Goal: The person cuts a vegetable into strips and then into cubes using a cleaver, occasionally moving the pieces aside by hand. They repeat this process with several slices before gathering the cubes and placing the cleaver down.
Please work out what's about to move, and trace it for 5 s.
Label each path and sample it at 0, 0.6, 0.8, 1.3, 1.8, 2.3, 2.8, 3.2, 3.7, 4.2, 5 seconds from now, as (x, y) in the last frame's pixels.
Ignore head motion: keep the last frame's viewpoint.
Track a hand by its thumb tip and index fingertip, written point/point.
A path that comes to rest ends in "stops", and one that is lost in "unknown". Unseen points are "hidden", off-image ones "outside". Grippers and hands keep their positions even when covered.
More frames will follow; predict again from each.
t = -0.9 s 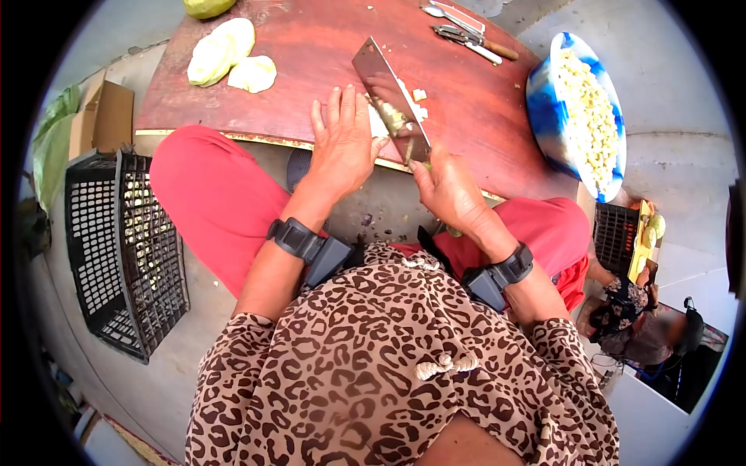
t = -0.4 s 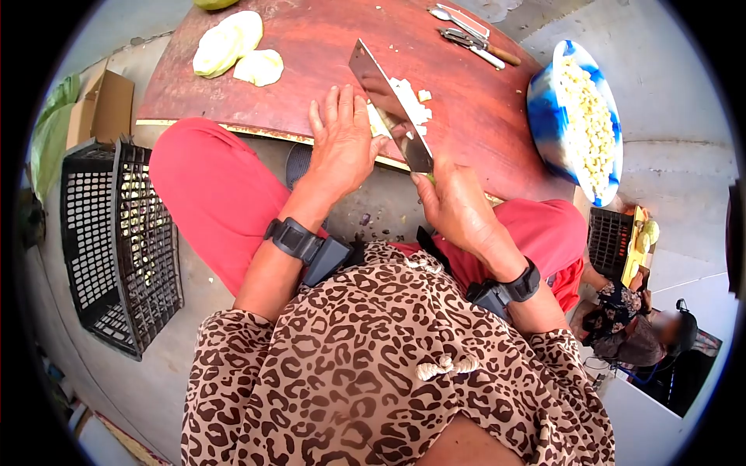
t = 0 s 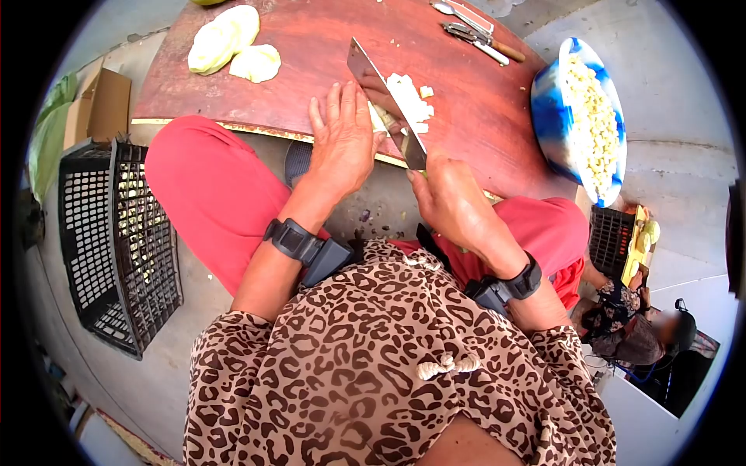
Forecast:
cleaver with green handle: (392, 111) (393, 99) (398, 95) (389, 109) (417, 100) (443, 94) (471, 99) (455, 94) (447, 91) (495, 95) (448, 139)
bunch of chopped pale vegetable pieces: (382, 116) (379, 117) (379, 114) (404, 104) (387, 110) (395, 103) (395, 103) (383, 106) (390, 104) (396, 103) (397, 105)
left hand: (374, 133)/(359, 90) (376, 135)/(357, 91) (379, 139)/(351, 89) (366, 132)/(355, 99) (372, 127)/(366, 95) (387, 129)/(361, 82) (399, 123)/(373, 70) (386, 62)/(377, 57) (381, 47)/(425, 63) (374, 40)/(399, 55) (415, 127)/(400, 72)
right hand: (414, 177)/(431, 170) (410, 159)/(424, 152) (414, 159)/(430, 150) (413, 176)/(429, 163) (432, 166)/(450, 163) (445, 157)/(453, 149) (468, 133)/(465, 136) (467, 128)/(455, 134) (454, 131)/(442, 137) (486, 122)/(479, 127) (437, 182)/(437, 177)

